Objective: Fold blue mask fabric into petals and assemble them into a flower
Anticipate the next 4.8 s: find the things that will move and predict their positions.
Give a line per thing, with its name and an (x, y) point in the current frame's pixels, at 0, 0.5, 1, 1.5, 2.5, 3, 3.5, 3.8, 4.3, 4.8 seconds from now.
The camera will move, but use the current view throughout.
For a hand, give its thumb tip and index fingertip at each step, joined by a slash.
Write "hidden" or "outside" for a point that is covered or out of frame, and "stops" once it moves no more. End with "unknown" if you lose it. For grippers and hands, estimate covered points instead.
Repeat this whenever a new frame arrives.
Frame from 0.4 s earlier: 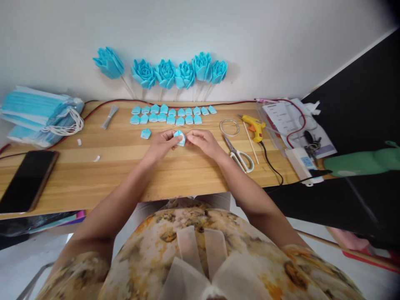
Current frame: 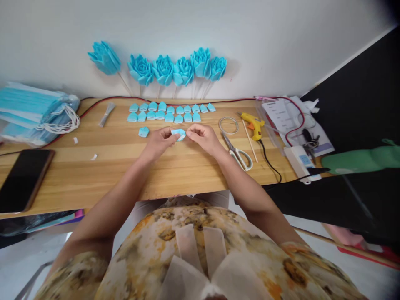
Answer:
blue folded fabric petal: (179, 134) (179, 133) (181, 127) (182, 128) (183, 130) (183, 129) (181, 126) (179, 130) (175, 135) (178, 134)
small white paper strip: hidden hidden hidden hidden hidden hidden (99, 131) (97, 135) (93, 142) (90, 149)
left hand: (182, 136)/(176, 140) (178, 131)/(175, 134) (180, 135)/(181, 136) (180, 136)/(181, 136) (177, 138)/(181, 138) (177, 135)/(179, 137) (98, 133)/(100, 136) (88, 145)/(89, 153) (121, 133)/(126, 131) (176, 133)/(172, 136)

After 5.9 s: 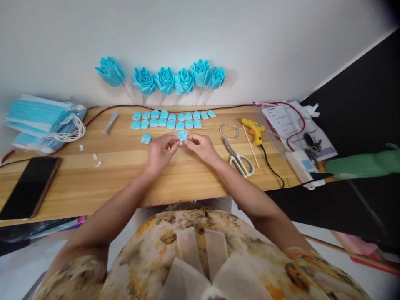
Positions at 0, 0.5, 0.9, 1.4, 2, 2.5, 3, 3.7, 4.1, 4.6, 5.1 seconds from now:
small white paper strip: hidden hidden hidden hidden hidden hidden hidden hidden (109, 124) (86, 159) (88, 163)
left hand: (178, 142)/(180, 142) (175, 141)/(177, 138) (182, 144)/(177, 145) (180, 142)/(174, 145) (176, 138)/(173, 139) (178, 143)/(181, 142) (178, 144)/(180, 146) (177, 143)/(178, 145) (104, 122)/(106, 128) (85, 155)/(88, 161) (70, 154)/(76, 144)
right hand: (183, 141)/(190, 147) (183, 142)/(188, 147) (181, 146)/(187, 150) (181, 145)/(181, 147) (183, 144)/(184, 147) (184, 144)/(184, 147) (184, 146)/(184, 149) (183, 145)/(184, 148) (186, 141)/(189, 144) (185, 142)/(187, 146) (184, 143)/(186, 146)

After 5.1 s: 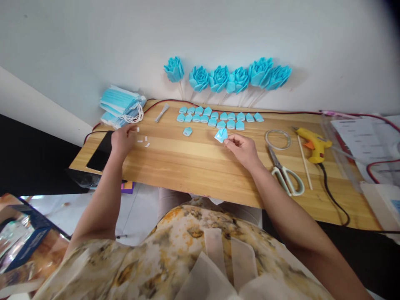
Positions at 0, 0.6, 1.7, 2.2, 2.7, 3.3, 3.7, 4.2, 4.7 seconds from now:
blue folded fabric petal: (221, 135) (221, 136) (221, 136) (219, 143) (221, 143) (221, 142) (205, 140) (207, 140) (210, 137)
blue folded fabric petal: (188, 132) (188, 132) (188, 132) (188, 132) (188, 132) (188, 132) (188, 132) (195, 130) (205, 130)
small white paper strip: (138, 129) (145, 139) (148, 139) stops
left hand: (131, 132)/(136, 125) (141, 141)/(146, 133) (219, 137)/(216, 143) (216, 144)/(210, 148) (220, 143)/(212, 151) (214, 143)/(210, 146) (183, 125)/(180, 130) (189, 128)/(189, 130) (203, 130)/(204, 125)
right hand: (225, 142)/(225, 146) (224, 142)/(224, 146) (224, 142)/(224, 146) (227, 138)/(222, 142) (227, 139)/(226, 144) (228, 139)/(227, 144) (212, 135)/(211, 141) (212, 136)/(212, 138) (216, 133)/(216, 135)

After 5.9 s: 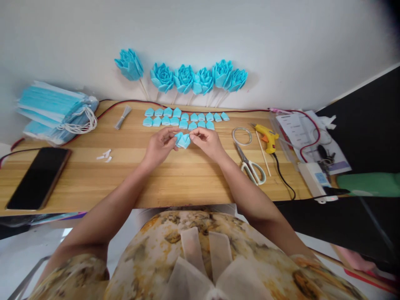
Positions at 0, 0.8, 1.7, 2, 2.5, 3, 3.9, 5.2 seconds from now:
blue folded fabric petal: (179, 139) (180, 140) (181, 138) (178, 132) (174, 133) (180, 136) stops
left hand: (179, 139)/(180, 132) (178, 138)/(180, 132) (178, 135)/(181, 131) (173, 129)/(181, 137) (172, 127)/(175, 139) (179, 131)/(180, 142) (180, 133)/(182, 141) (183, 140)/(182, 139)
right hand: (190, 136)/(189, 139) (189, 138)/(188, 140) (188, 138)/(187, 141) (188, 137)/(188, 140) (190, 136)/(189, 139) (191, 135)/(189, 138) (192, 136)/(185, 133) (191, 138)/(181, 134)

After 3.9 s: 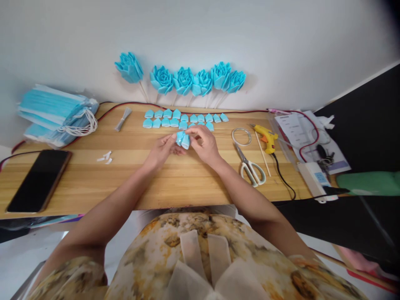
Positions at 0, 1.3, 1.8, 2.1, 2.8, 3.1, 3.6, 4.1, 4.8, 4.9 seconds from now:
left hand: (180, 134)/(182, 143) (183, 141)/(182, 140) (179, 139)/(178, 132) (180, 139)/(179, 137) (185, 146)/(183, 129) (183, 145)/(182, 129) (181, 142)/(177, 125) (184, 141)/(179, 145) stops
right hand: (191, 138)/(185, 134) (191, 139)/(181, 135) (190, 136)/(186, 132) (192, 134)/(187, 130) (189, 136)/(186, 130) (192, 131)/(187, 128) (194, 130)/(188, 127) (187, 138)/(193, 142) (188, 140)/(195, 143) (187, 141)/(195, 145)

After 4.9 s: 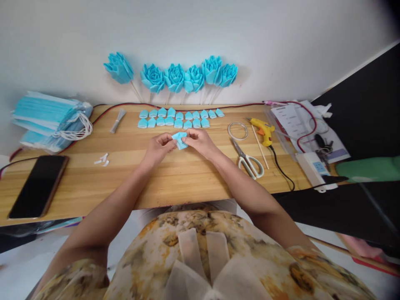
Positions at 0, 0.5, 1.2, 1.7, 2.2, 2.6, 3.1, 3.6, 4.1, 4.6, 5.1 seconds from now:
blue folded fabric petal: (205, 122) (205, 122) (205, 122) (204, 124) (192, 122) (177, 138) (178, 141) (177, 137) (176, 136) (178, 132) (179, 133)
left hand: (179, 141)/(174, 145) (183, 145)/(176, 149) (176, 141)/(173, 146) (172, 139)/(164, 150) (178, 137)/(175, 147) (175, 136)/(174, 140) (181, 145)/(176, 148) (182, 142)/(176, 144) (175, 135)/(169, 141) (177, 139)/(176, 140) (177, 139)/(177, 141)
right hand: (182, 139)/(190, 142) (181, 135)/(183, 140) (204, 117)/(198, 121) (203, 128)/(202, 122) (197, 123)/(193, 114) (181, 143)/(176, 131) (179, 142)/(175, 136) (180, 139)/(178, 135) (182, 138)/(183, 140) stops

